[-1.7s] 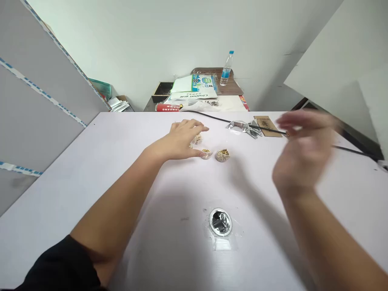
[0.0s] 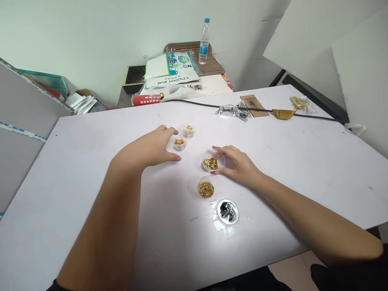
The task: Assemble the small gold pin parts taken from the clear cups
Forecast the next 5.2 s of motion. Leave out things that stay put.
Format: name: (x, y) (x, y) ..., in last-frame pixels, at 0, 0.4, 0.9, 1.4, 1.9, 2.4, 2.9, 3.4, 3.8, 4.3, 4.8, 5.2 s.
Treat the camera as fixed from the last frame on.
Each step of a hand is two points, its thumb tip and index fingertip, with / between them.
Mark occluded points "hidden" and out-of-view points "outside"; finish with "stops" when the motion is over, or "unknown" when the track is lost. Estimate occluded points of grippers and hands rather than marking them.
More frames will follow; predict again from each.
clear cup of gold pin parts: (210, 162) (209, 163) (214, 167) (221, 166) (215, 167) (216, 164) stops
clear cup of gold pin parts: (179, 144) (192, 153) hidden hidden hidden hidden hidden hidden hidden hidden (195, 154) (195, 154)
small gold pin body: hidden hidden hidden hidden hidden hidden (238, 154) (238, 156) (244, 157) (249, 154) (238, 159) (237, 157)
left hand: (181, 156)/(176, 137) (191, 165)/(193, 147) (211, 158)/(212, 164) (213, 163)/(212, 163) (213, 161)/(212, 165) (228, 146)/(227, 150) (239, 157)/(238, 156) (247, 165)/(235, 161) (258, 160)/(239, 162) (255, 153)/(249, 165) (206, 189)/(210, 195) (204, 186)/(209, 188)
right hand: (212, 171)/(209, 148) (212, 173)/(208, 153) (211, 172)/(211, 160) (213, 172)/(217, 166) (212, 174)/(213, 163) (221, 175)/(215, 149) (235, 161)/(241, 152) (236, 162)/(237, 162) (241, 160)/(241, 164) (245, 159)/(245, 163) (240, 160)/(241, 164) (240, 158)/(241, 162)

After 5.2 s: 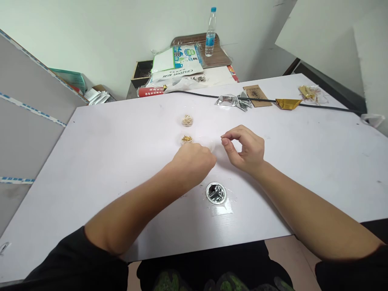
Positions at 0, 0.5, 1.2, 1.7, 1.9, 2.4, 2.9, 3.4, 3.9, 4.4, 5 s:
small gold pin body: (221, 138) (220, 139) (215, 146) (212, 151) (212, 150) (213, 149) (202, 169) stops
left hand: (194, 168)/(198, 170) (190, 163)/(194, 171) (197, 154)/(201, 162) (201, 164)/(201, 168) (210, 195)/(215, 198) (197, 178)/(200, 178) (197, 172)/(196, 173) (195, 173)/(192, 178) (197, 175)/(198, 175) (196, 173)/(198, 171) (198, 173)/(198, 175)
right hand: (224, 140)/(224, 143) (223, 140)/(223, 144) (217, 148)/(216, 150) (214, 153)/(213, 154) (214, 151)/(214, 153) (215, 150)/(214, 152) (206, 169)/(206, 172) stops

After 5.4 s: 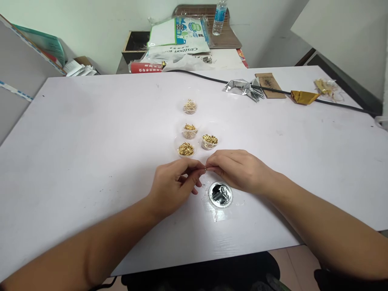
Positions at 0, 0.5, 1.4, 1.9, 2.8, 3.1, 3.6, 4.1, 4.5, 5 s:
left hand: (202, 172)/(203, 172) (201, 172)/(202, 173) (199, 170)/(200, 170) (200, 174)/(198, 166) (200, 174)/(198, 165) (198, 174)/(199, 164) (197, 174)/(202, 166) (197, 173)/(200, 169) (198, 173)/(200, 171) (195, 173)/(204, 172)

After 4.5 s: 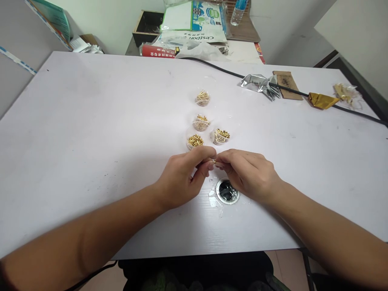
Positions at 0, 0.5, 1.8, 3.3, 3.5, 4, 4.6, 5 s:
small gold pin body: (215, 162) (216, 164) hidden hidden hidden hidden (230, 162) (226, 162)
thin gold pin: hidden hidden hidden hidden hidden (223, 98) (229, 163) (223, 164)
left hand: (209, 166)/(214, 164) (206, 165)/(218, 166) (195, 142)/(202, 142) (200, 114)/(202, 118) (199, 115)/(202, 119) (222, 99)/(217, 102) (232, 162)/(225, 163) (225, 163)/(222, 164)
right hand: (224, 162)/(218, 167) (226, 161)/(218, 168) (235, 151)/(232, 154) (243, 149)/(237, 157) (243, 150)/(237, 158) (243, 149)/(236, 157) (241, 159)/(232, 162) (232, 160)/(229, 164)

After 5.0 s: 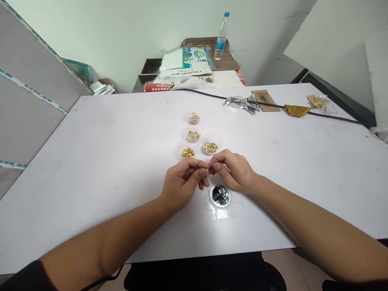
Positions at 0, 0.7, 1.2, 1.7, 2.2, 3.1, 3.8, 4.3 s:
small gold pin body: (210, 167) (208, 170) (207, 170) (206, 170) (206, 171) (204, 171) stops
left hand: (207, 168)/(207, 169) (204, 169)/(204, 162) (203, 170)/(194, 165) (202, 170)/(192, 169) (201, 171)/(193, 171) (199, 171)/(194, 174) (200, 168)/(190, 172) (200, 165)/(190, 170)
right hand: (214, 165)/(213, 169) (210, 167)/(211, 171) (211, 167)/(209, 173) (213, 167)/(208, 174) (210, 167)/(208, 173) (213, 169)/(204, 177) (207, 169)/(205, 176) (204, 168)/(202, 175)

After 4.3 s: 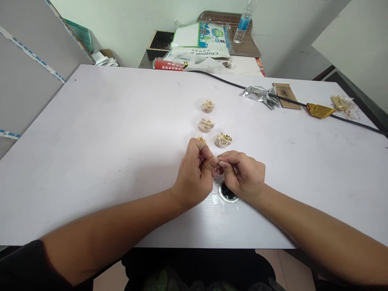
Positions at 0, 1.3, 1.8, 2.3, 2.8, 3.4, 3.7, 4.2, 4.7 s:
small gold pin body: (219, 162) (225, 151) (227, 152) (225, 157) (224, 162) (224, 162) (224, 162) (223, 164) (221, 161)
left hand: (218, 156)/(206, 161) (217, 158)/(213, 158) (221, 158)/(222, 157) (220, 156)/(219, 162) (223, 158)/(217, 169) (222, 156)/(217, 170) (222, 156)/(216, 170) (220, 156)/(213, 169) (217, 155)/(211, 167)
right hand: (221, 161)/(219, 167) (227, 153)/(226, 152) (228, 153)/(227, 150) (225, 156)/(226, 157) (224, 160)/(225, 163) (224, 159)/(225, 165) stops

